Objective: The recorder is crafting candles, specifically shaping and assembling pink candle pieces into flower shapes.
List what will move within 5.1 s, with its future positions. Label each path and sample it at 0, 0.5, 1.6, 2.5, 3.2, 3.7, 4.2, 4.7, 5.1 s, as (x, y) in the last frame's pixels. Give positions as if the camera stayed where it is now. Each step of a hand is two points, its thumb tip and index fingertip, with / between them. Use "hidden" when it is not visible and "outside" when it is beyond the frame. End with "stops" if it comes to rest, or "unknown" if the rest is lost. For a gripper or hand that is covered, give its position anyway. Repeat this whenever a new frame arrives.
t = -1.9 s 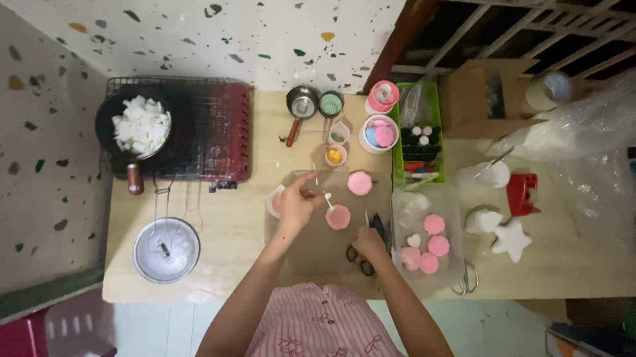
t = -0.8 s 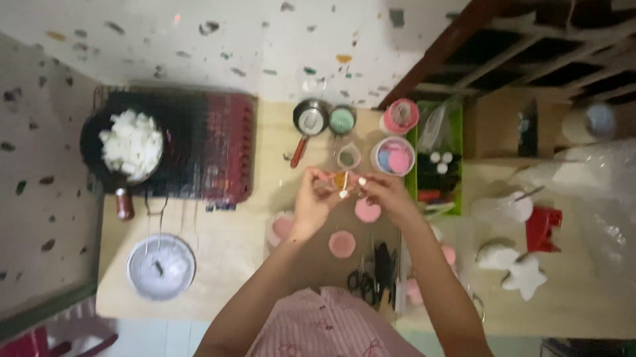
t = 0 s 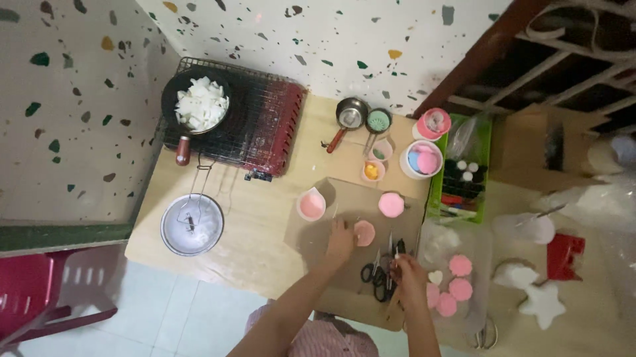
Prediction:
pink silicone flower mold: (364, 233) (389, 219) (402, 238) (402, 245) (399, 252) (379, 247) (376, 242) (360, 251) (352, 226)
left hand: (357, 237)/(351, 223) (379, 221)/(374, 212) (388, 246)/(394, 230) (391, 263)/(395, 244) (386, 267)/(389, 245) (369, 243)/(372, 224) (363, 235)/(363, 222) (349, 245)/(350, 236) (339, 233)/(343, 227)
right hand: (398, 257)/(396, 254) (409, 238)/(410, 233) (410, 261)/(416, 257) (402, 255)/(406, 247) (395, 262)/(402, 247) (382, 258)/(385, 251) (377, 256)/(382, 245) (372, 258)/(381, 245) (362, 230)/(364, 227)

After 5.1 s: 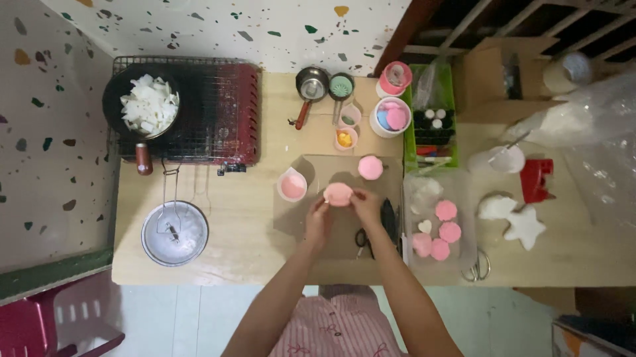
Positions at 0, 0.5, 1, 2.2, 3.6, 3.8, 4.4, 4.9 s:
pink silicone flower mold: (338, 194) (338, 154) stops
pink flower candle: (370, 168) (370, 168) (370, 168) (357, 182) (340, 178) (347, 182) (362, 197) (360, 206)
black-handled scissors: (363, 238) (363, 238) (363, 238) (363, 238) (379, 226) (385, 233) (384, 236) (379, 244)
left hand: (326, 204)/(329, 198) (301, 227)/(308, 221) (313, 220)/(322, 216) (346, 177)/(353, 169) (331, 183)/(335, 162) (344, 196)/(340, 162) (357, 214)/(358, 177) (367, 205)/(370, 202)
right hand: (349, 196)/(350, 193) (345, 164)/(350, 160) (343, 155)/(344, 153) (352, 205)/(373, 169) (382, 224)/(380, 218) (387, 243)/(392, 229) (383, 252)/(398, 252) (374, 256)/(394, 267)

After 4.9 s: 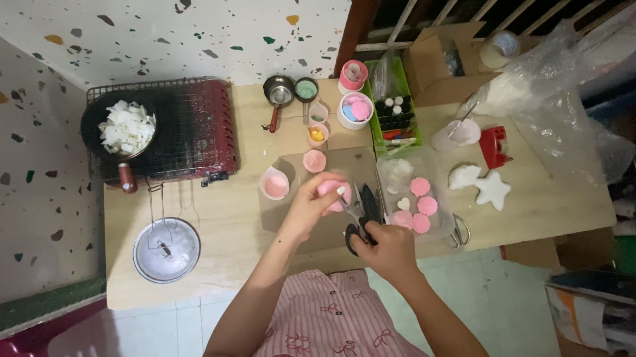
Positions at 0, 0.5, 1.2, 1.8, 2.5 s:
pink flower candle: (335, 194) (329, 212) (315, 211) (305, 223) (303, 221)
black-handled scissors: (356, 224) (354, 239) (358, 231) (365, 222) (365, 222)
left hand: (340, 192)/(342, 188) (332, 207)/(333, 205) (309, 203)/(311, 204) (297, 218)/(292, 217) (289, 206)/(292, 206)
right hand: (353, 235)/(372, 242) (346, 247)/(360, 252) (359, 232)/(363, 234) (320, 185)/(321, 183) (321, 188)/(321, 179)

